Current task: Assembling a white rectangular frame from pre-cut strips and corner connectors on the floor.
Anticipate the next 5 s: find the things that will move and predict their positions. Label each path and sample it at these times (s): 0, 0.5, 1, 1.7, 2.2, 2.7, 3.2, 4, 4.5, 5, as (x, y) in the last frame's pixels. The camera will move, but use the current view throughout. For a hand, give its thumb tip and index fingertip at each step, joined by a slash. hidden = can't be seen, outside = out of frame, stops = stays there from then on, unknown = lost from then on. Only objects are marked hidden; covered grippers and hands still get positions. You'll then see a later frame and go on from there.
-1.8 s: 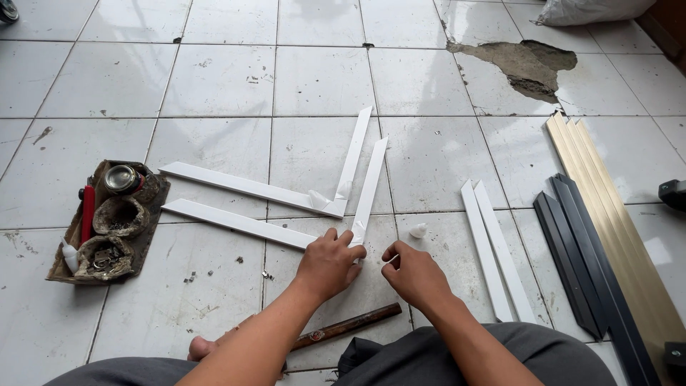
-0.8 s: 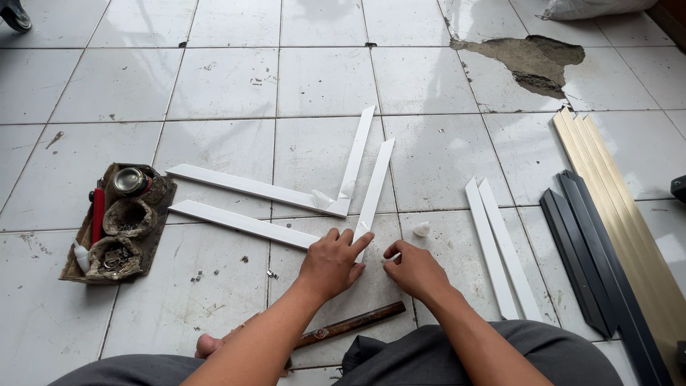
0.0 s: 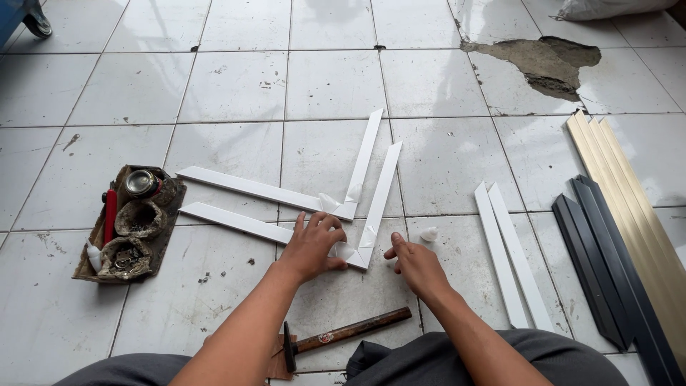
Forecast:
white L-shaped frame half: (281, 235) (288, 249) (301, 240) (300, 188) (289, 184) (304, 182) (301, 183) (299, 184) (287, 183) (286, 181)
left hand: (344, 263)/(343, 242) (372, 266)/(364, 238) (347, 252)/(332, 249) (335, 232)/(316, 206) (345, 263)/(336, 211) (348, 263)/(339, 230) (353, 264)/(338, 234) (352, 266)/(337, 235) (338, 262)/(326, 235) (336, 262)/(325, 234)
right hand: (398, 232)/(389, 260) (384, 227)/(377, 243) (377, 234)/(371, 242) (370, 238)/(365, 242) (359, 250)/(357, 243) (355, 261)/(359, 250) (351, 266)/(349, 247) (349, 268)/(347, 240) (408, 250)/(401, 217) (422, 228)/(421, 220)

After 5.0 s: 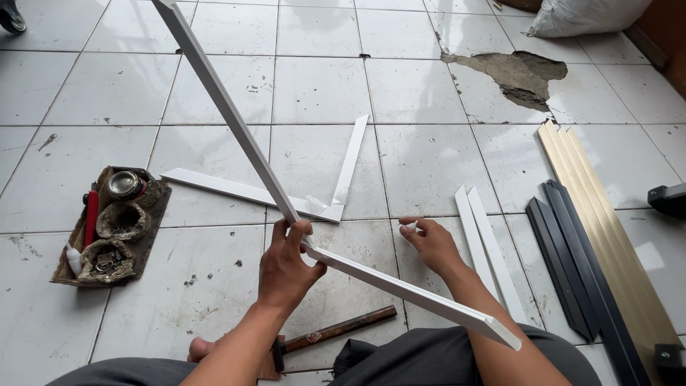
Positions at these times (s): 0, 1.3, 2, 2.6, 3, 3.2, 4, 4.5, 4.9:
white L-shaped frame half: (271, 182) (307, 185) (305, 186) (304, 186) (303, 187) (303, 186) (280, 180) stops
small white glue bottle: (412, 227) (358, 257) (355, 257) (353, 256) (352, 256) (357, 254) (402, 234) stops
left hand: (320, 262)/(310, 234) (325, 268)/(329, 244) (325, 268)/(327, 245) (325, 268)/(327, 245) (325, 268)/(327, 245) (325, 268)/(326, 245) (322, 262)/(315, 234) stops
right hand: (403, 228)/(402, 221) (348, 269)/(347, 263) (348, 269)/(349, 268) (346, 268)/(356, 275) (346, 268)/(356, 275) (350, 264)/(358, 269) (407, 242)/(403, 228) stops

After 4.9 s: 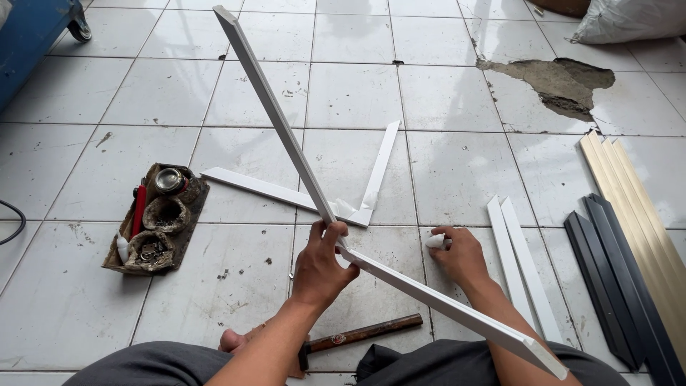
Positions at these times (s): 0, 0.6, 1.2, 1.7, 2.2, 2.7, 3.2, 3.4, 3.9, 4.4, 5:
white L-shaped frame half: (310, 182) (301, 184) (322, 196) (321, 196) (350, 180) (332, 211) (300, 171) (283, 183) (302, 212) stops
small white glue bottle: (436, 241) (418, 243) (418, 243) (418, 243) (418, 243) (412, 252) (408, 257) (407, 250) (396, 239) (384, 251) (385, 248)
left hand: (352, 266)/(345, 235) (356, 257)/(341, 228) (342, 212)/(341, 215) (342, 215)/(339, 216) (365, 236)/(364, 202) (383, 239)/(366, 216) (338, 197)/(310, 176) (320, 196)/(294, 180) (337, 227)/(318, 212) (334, 228)/(322, 216) (334, 228)/(324, 215)
right hand: (435, 252)/(436, 232) (378, 262)/(368, 243) (410, 225)/(394, 228) (406, 226)/(390, 232) (409, 217)/(397, 215) (380, 233)/(373, 225) (415, 268)/(402, 257) (405, 258)/(396, 245) (391, 251)/(389, 244) (376, 259)/(389, 274) (374, 254)/(377, 263)

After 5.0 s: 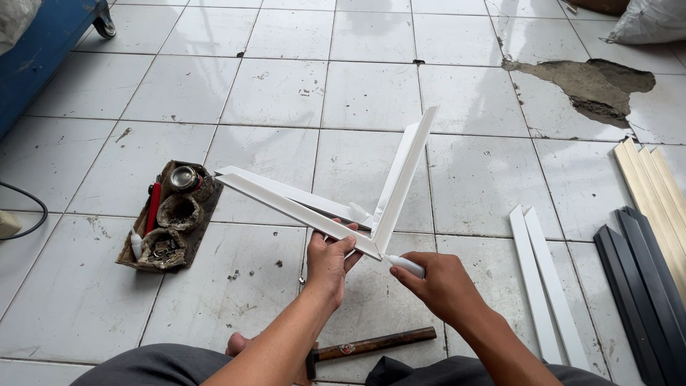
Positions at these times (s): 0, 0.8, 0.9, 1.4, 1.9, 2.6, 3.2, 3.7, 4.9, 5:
white L-shaped frame half: (319, 222) (318, 222) (318, 222) (317, 221) (311, 221) (345, 198) (345, 200) (337, 206) (338, 213) (338, 214)
small white glue bottle: (406, 266) (406, 265) (406, 265) (420, 266) (421, 300) (405, 304) stops
left hand: (351, 238)/(341, 224) (350, 238)/(339, 224) (350, 237)/(339, 224) (349, 236)/(338, 221) (346, 234)/(328, 217) (384, 235)/(371, 209) (358, 199)/(358, 209) (363, 208)/(361, 213) (366, 217)/(359, 218) (365, 217)/(358, 218)
right hand: (393, 269)/(395, 277) (392, 268)/(397, 280) (392, 268)/(397, 279) (407, 268)/(404, 274) (411, 315)/(397, 303) (395, 255)/(394, 216) (429, 237)/(416, 221) (415, 239)/(400, 228) stops

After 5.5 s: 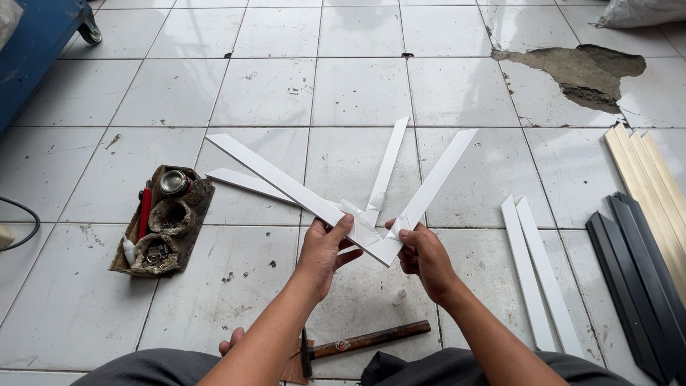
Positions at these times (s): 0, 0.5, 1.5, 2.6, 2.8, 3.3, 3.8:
white L-shaped frame half: (327, 212) (325, 211) (385, 182) (381, 185) (398, 178) (400, 161) (401, 156)
white L-shaped frame half: (279, 193) (279, 193) (326, 172) (259, 189) (259, 189) (255, 204) (263, 189)
left hand: (354, 213)/(349, 215) (350, 209)/(348, 210) (359, 211)/(363, 209) (372, 236)/(371, 184) (360, 248)/(371, 211) (330, 258)/(357, 248) (362, 258)/(375, 229)
right hand: (404, 231)/(388, 226) (424, 206)/(389, 223) (457, 200)/(436, 208) (413, 208)/(377, 238) (402, 212)/(378, 224) (413, 240)/(400, 229) (408, 220)/(390, 222)

